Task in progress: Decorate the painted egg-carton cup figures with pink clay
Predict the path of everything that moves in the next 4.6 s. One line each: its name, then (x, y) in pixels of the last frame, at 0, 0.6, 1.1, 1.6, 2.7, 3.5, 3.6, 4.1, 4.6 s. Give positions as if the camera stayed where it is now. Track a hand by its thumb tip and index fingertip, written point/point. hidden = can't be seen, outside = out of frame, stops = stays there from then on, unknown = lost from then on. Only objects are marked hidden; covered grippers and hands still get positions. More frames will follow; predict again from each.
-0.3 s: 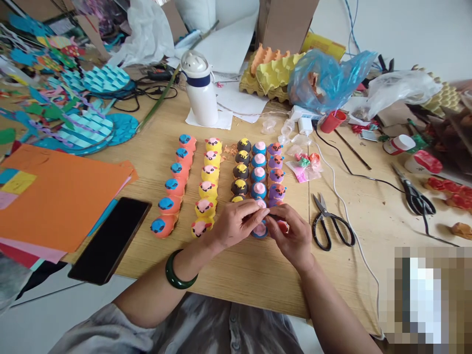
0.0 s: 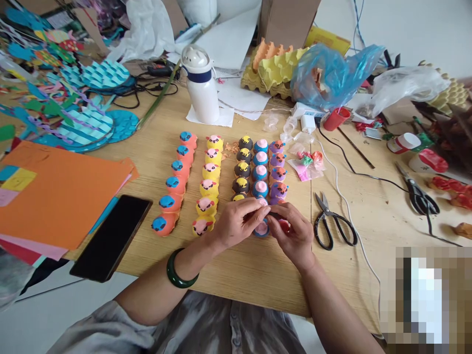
blue egg-carton strip with pink clay faces: (260, 185) (260, 185) (260, 185) (261, 185) (298, 184) (277, 183) stops
small piece of black clay: (274, 214) (273, 213) (275, 215) (248, 189) (251, 190) (259, 198) (260, 199) (264, 203) (266, 203)
left hand: (269, 208)/(262, 221) (271, 209)/(265, 220) (272, 211)/(267, 219) (246, 182)/(243, 197) (246, 187)/(244, 200) (258, 197)/(253, 207) (260, 198)/(254, 209) (263, 201)/(256, 213) (263, 201)/(257, 214)
right hand: (268, 217)/(265, 210) (268, 216)/(266, 213) (269, 217)/(267, 211) (258, 229)/(259, 205) (300, 233)/(304, 217) (282, 234)/(286, 214) (289, 230)/(291, 214) (263, 209)/(260, 205) (263, 207)/(263, 203)

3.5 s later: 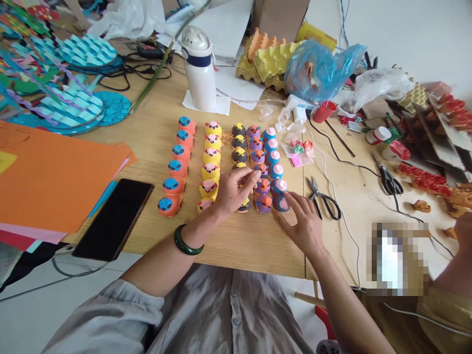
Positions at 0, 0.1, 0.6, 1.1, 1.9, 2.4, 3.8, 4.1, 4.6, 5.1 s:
left hand: (263, 174)/(256, 186) (264, 176)/(257, 188) (267, 178)/(260, 191) (267, 178)/(261, 191) (267, 180)/(261, 192) (268, 182)/(263, 191) (272, 184)/(269, 196) (273, 183)/(274, 195) (269, 179)/(270, 181) (264, 176)/(268, 171)
right hand: (280, 211)/(284, 193) (288, 206)/(290, 191) (266, 186)/(264, 183) (267, 183)/(266, 181) (267, 186)/(265, 185) (270, 186)/(268, 184) (272, 188)/(266, 176) (272, 189)/(270, 183) (273, 188)/(271, 171) (297, 178)/(289, 171)

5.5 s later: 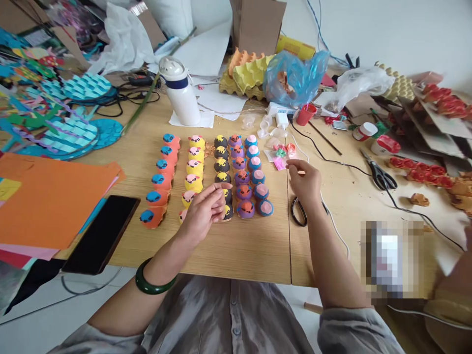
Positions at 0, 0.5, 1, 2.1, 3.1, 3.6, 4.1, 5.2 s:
blue egg-carton strip with pink clay faces: (257, 173) (257, 173) (257, 173) (257, 173) (257, 173) (257, 173) (264, 166) (256, 173)
left hand: (228, 190)/(232, 187) (225, 203)/(230, 192) (211, 198)/(222, 195) (224, 210)/(226, 214) (227, 201)/(236, 196) (241, 211)/(253, 209) (261, 199)/(261, 203) (248, 205)/(249, 205)
right hand: (291, 167)/(284, 163) (283, 150)/(278, 148) (286, 149)/(282, 149) (289, 163)/(284, 159) (280, 170)/(275, 169) (263, 210)/(266, 200) (273, 199)/(277, 188) (261, 212)/(263, 199)

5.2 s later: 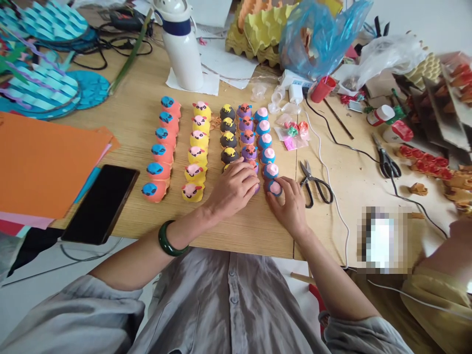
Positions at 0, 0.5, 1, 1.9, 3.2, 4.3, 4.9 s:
pink clay in a small clear bag: (290, 143) (290, 143) (290, 143) (289, 143) (283, 168) (296, 167) (290, 167)
left hand: (258, 184)/(259, 184) (264, 185)/(272, 181) (276, 190)/(280, 189) (270, 195)/(279, 190) (282, 170)/(283, 177) (295, 173)/(290, 182) (292, 178)/(290, 184)
right hand: (269, 192)/(272, 179) (279, 200)/(278, 184) (295, 185)/(290, 172) (285, 145)/(288, 145) (308, 162)/(307, 160) (298, 176)/(300, 184) (294, 176)/(296, 184)

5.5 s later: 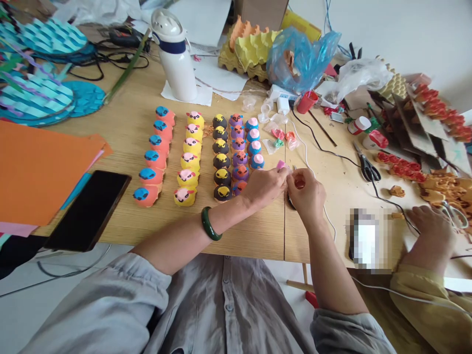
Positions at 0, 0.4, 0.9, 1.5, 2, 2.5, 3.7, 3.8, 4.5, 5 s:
pink clay in a small clear bag: (281, 167) (289, 172) (287, 168) (286, 175) (286, 177) (286, 178) (283, 181) (283, 182) (283, 182) (280, 184)
right hand: (288, 177)/(291, 177) (289, 176)/(286, 180) (290, 179)/(287, 176) (284, 178)/(286, 178) (286, 177)/(285, 176) (286, 177)/(285, 179) (289, 180)/(291, 178) (287, 180)/(289, 179) (281, 177)/(285, 184) (283, 184)/(285, 189)

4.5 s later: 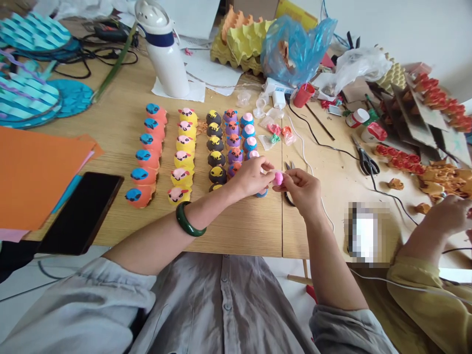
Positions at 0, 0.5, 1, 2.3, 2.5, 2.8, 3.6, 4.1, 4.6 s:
pink clay in a small clear bag: (279, 178) (276, 181) (277, 170) (257, 159) (258, 157) (256, 159) (253, 167) (255, 160) (256, 157)
left hand: (274, 176)/(275, 173) (275, 178)/(274, 168) (276, 165)/(281, 158) (258, 160)/(251, 131) (254, 158)/(254, 137) (253, 154)/(252, 137) (253, 156)/(252, 142) (257, 158)/(236, 127) (248, 154)/(251, 140)
right hand: (277, 173)/(281, 180) (279, 180)/(281, 185) (269, 174)/(269, 180) (263, 158)/(258, 153) (256, 163)/(257, 152) (263, 156)/(261, 153) (259, 161)/(255, 158) (260, 159)/(259, 153) (264, 158)/(265, 149)

